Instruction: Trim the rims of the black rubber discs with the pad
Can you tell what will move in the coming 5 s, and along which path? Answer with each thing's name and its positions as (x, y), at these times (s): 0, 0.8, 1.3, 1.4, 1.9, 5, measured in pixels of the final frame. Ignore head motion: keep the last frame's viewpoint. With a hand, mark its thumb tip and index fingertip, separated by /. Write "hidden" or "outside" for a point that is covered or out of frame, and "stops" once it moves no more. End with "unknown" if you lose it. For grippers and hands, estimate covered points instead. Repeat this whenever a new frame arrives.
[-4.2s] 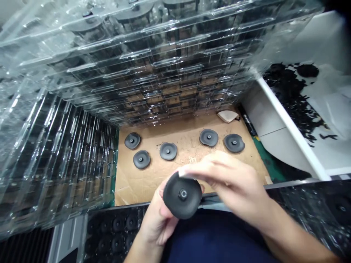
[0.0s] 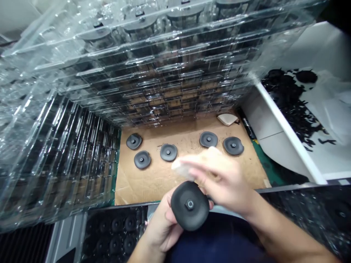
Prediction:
black rubber disc: (190, 205) (183, 201) (194, 211) (194, 218) (200, 236) hidden
white triangular pad: (184, 169) (193, 165) stops
left hand: (181, 214)/(194, 184) (173, 210)/(178, 171) (207, 238)/(164, 180) (207, 249)/(166, 177) outside/(178, 178) unknown
right hand: (191, 173)/(176, 170) (205, 185)/(195, 181) (208, 213)/(198, 202) (206, 226)/(194, 212) (211, 250)/(208, 246) unknown

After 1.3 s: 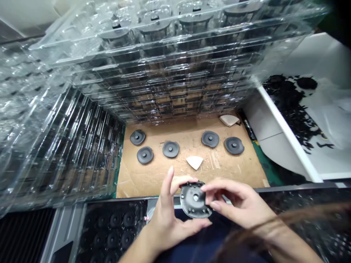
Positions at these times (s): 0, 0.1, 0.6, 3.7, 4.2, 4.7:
black rubber disc: (196, 200) (195, 206) (201, 222) hidden outside (180, 219)
left hand: (207, 226)/(169, 169) (207, 235)/(170, 167) (215, 262)/(181, 170) unknown
right hand: (209, 203)/(199, 193) (206, 213)/(195, 202) (211, 234)/(208, 231) unknown

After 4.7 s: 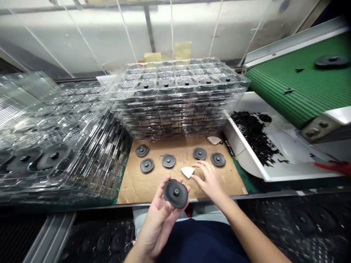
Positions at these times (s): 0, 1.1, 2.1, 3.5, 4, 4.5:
black rubber disc: (175, 194) (184, 150) (174, 161) (183, 173) (193, 171) (191, 179)
white triangular pad: (188, 172) (196, 154) (179, 160) (185, 177) (202, 172) (199, 172)
left hand: (169, 201)/(170, 179) (184, 152)/(177, 147) (177, 162)/(168, 155) (190, 174)/(185, 165) (194, 170)/(192, 161) (185, 172)/(188, 163)
right hand: (191, 176)/(192, 168) (195, 160)/(188, 155) (184, 160)/(177, 155) (185, 169)/(178, 169) (202, 170)/(194, 169) (194, 155)/(185, 157)

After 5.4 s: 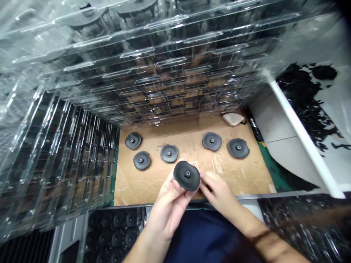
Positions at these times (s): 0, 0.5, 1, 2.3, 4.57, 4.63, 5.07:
black rubber disc: (187, 176) (192, 195) (188, 195) (192, 183) hidden hidden (180, 184)
white triangular pad: (203, 170) (182, 185) (190, 214) hidden hidden (194, 158) (206, 171)
left hand: (180, 178)/(183, 162) (195, 193)/(188, 166) (198, 203)/(185, 165) (189, 187)/(189, 169) unknown
right hand: (201, 178)/(194, 175) (190, 196)/(174, 188) (206, 213)/(185, 203) (205, 202)/(185, 187) (196, 180)/(176, 182) (200, 166)/(186, 165) (203, 173)/(195, 165)

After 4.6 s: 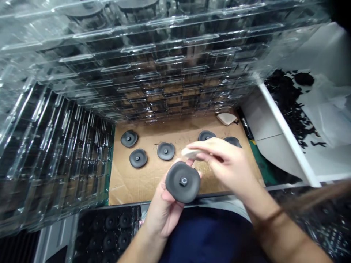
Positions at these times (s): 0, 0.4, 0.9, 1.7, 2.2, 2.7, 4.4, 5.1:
black rubber disc: hidden (178, 178) (179, 180) (189, 198) (193, 194) hidden (193, 214) (195, 232)
white triangular pad: (191, 153) (203, 166) hidden hidden (211, 163) hidden (187, 194) (196, 168)
right hand: (197, 161)/(184, 160) (200, 168)/(192, 161) (183, 189)/(167, 181) (196, 183)/(179, 187) (210, 169)/(200, 165) (197, 185)/(173, 194) (190, 192)/(177, 201) (201, 167)/(196, 160)

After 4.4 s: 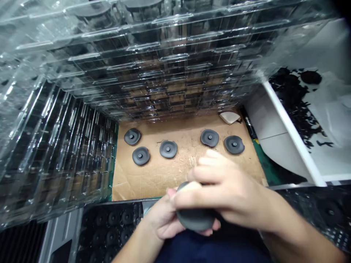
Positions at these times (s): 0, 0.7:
black rubber disc: (195, 209) (197, 224)
white triangular pad: (189, 188) (198, 166)
left hand: (182, 183)/(212, 192) (182, 220)/(209, 193)
right hand: (192, 186)/(180, 195) (203, 165)/(198, 158)

